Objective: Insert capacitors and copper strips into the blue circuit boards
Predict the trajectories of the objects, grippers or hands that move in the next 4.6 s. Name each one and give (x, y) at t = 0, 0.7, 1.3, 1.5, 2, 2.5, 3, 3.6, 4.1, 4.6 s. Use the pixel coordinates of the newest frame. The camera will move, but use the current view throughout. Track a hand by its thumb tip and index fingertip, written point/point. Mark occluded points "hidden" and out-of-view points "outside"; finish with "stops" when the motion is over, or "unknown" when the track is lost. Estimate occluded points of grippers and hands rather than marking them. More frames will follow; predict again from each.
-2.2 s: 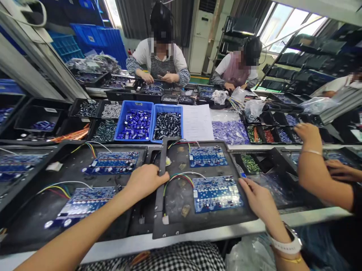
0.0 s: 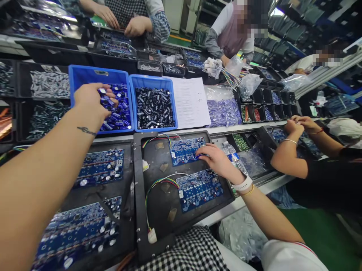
bunch of blue capacitors: (107, 101) (173, 202) (172, 209) (172, 210) (169, 214) (165, 216) (163, 220) outside outside outside
left hand: (109, 85)/(115, 84) (181, 176)/(185, 176) (178, 184)/(186, 183) (177, 180)/(187, 184) (173, 179)/(180, 186) (172, 180)/(179, 186) (171, 186)/(173, 186) (210, 242)/(215, 237) (206, 230)/(211, 231) (206, 235)/(212, 234)
right hand: (199, 156)/(195, 157) (194, 170)/(187, 160) (186, 159)/(185, 160) (186, 159)/(184, 161) (178, 167)/(175, 167) (178, 162)/(175, 162) (177, 169)/(168, 165) (216, 198)/(209, 196) (214, 200)/(208, 196) (207, 209)/(202, 207)

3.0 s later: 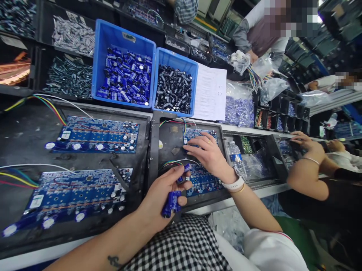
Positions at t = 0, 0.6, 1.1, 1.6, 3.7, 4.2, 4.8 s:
bunch of blue capacitors: (174, 197) (194, 256) (194, 248) (191, 254) hidden hidden hidden
bunch of black capacitors: hidden hidden hidden hidden hidden (176, 98) (182, 78)
left hand: (185, 168)/(187, 168) (212, 226)/(216, 223) (210, 215)/(213, 217) (208, 220)/(214, 220) (170, 79)/(161, 62) (184, 100)/(185, 94) (190, 68)/(192, 74)
right hand: (192, 154)/(184, 149) (220, 190)/(214, 186) (218, 191)/(213, 187) (213, 197)/(208, 194) (209, 128)/(202, 124) (190, 106)/(187, 105) (223, 144)/(218, 143)

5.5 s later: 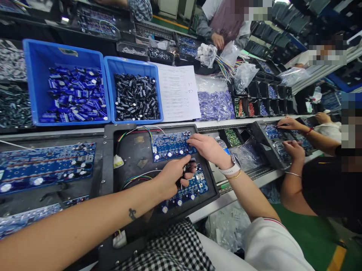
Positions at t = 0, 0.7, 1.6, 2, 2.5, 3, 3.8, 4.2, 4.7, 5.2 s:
bunch of black capacitors: (187, 171) (185, 173) (184, 176) (184, 176) (185, 173) (184, 178) (176, 198) (174, 197) (188, 237) (190, 238)
left hand: (191, 156)/(194, 164) (190, 161)/(194, 163) (192, 164)/(193, 166) (190, 163)/(194, 164) (192, 162)/(195, 161) (194, 165)/(197, 167) (189, 179)/(190, 181) (187, 179)/(185, 180) (200, 211)/(210, 218) (197, 205)/(205, 220)
right hand: (191, 144)/(185, 144) (194, 150)/(191, 149) (199, 146)/(195, 146) (198, 144)/(192, 145) (199, 145)/(189, 142) (201, 151)/(198, 150) (200, 150)/(198, 152) (200, 155)/(195, 153) (206, 182)/(200, 180) (206, 195)/(198, 181)

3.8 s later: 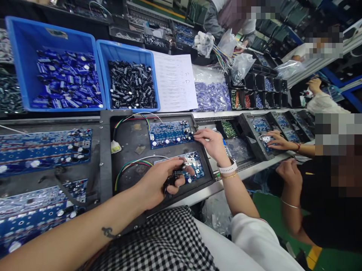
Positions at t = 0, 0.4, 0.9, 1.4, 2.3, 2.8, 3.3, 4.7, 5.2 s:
bunch of black capacitors: (173, 179) (171, 179) (185, 214) (186, 215) (187, 215) (193, 217) (188, 225) hidden hidden
left hand: (185, 161)/(187, 164) (184, 162)/(181, 163) (196, 191)/(205, 198) (193, 187)/(201, 199) (195, 194)/(203, 201) (199, 192)/(203, 199) (201, 198)/(209, 201) unknown
right hand: (196, 137)/(194, 140) (197, 141)/(191, 140) (202, 167)/(197, 165) (201, 177)/(194, 165) (202, 179)/(198, 176) (203, 186)/(201, 176) (207, 168)/(201, 167) (212, 178)/(210, 173) (210, 175)/(209, 173)

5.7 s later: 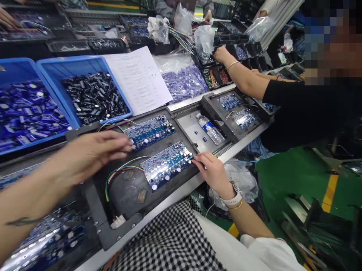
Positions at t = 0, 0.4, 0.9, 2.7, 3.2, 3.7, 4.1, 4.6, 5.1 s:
bunch of small dark green capacitors: (126, 145) (169, 161) (172, 162) hidden hidden hidden (147, 115) (148, 119) (149, 118)
left hand: (131, 140)/(135, 141) (179, 160)/(176, 163) (182, 158)/(177, 159) unknown
right hand: (195, 161)/(193, 162) (196, 162)/(191, 163) (186, 140)/(183, 143) (163, 113)/(165, 116) (162, 115)/(165, 117) (159, 116)/(159, 116) (151, 116)/(150, 113) (154, 119)/(150, 114) (160, 117)/(155, 114)

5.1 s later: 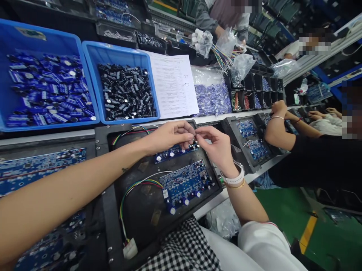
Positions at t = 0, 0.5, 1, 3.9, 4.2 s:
bunch of small dark green capacitors: (189, 136) (180, 124) (178, 123) hidden hidden
bunch of copper strips: hidden hidden hidden (147, 171) (166, 189)
left hand: (194, 136)/(193, 136) (185, 121)/(184, 122) (184, 120)/(177, 122) (161, 186)/(154, 192) (185, 203)/(172, 204)
right hand: (198, 136)/(194, 132) (194, 134)/(190, 134) (194, 134)/(190, 133) (207, 177)/(203, 170) (188, 200)/(185, 190)

